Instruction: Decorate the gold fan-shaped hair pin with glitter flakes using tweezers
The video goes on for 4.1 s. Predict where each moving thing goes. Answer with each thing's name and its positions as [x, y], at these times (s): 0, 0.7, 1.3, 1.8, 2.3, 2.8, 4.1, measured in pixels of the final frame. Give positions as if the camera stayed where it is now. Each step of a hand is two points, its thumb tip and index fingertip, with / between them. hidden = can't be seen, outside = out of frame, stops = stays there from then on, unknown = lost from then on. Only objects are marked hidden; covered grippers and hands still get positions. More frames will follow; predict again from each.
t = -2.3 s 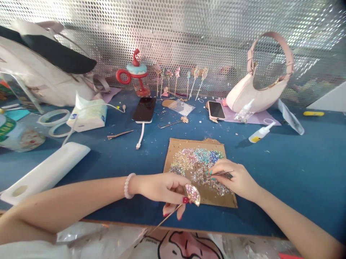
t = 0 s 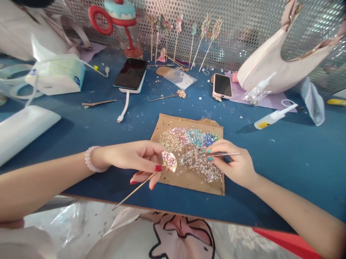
gold fan-shaped hair pin: [169, 161] [171, 169] [169, 170] stops
metal tweezers: [223, 154] [222, 156] [225, 158] [224, 157] [228, 159] [228, 155] [231, 158]
left hand: [167, 169]/[166, 172] [165, 174]/[169, 180] [161, 177]/[166, 181] [158, 178]/[164, 181] [158, 175]/[162, 183] [160, 173]/[166, 181] [160, 175]/[163, 182]

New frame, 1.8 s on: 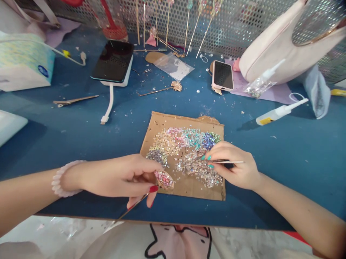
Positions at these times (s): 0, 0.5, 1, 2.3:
metal tweezers: [225, 162] [231, 164] [230, 161] [234, 163]

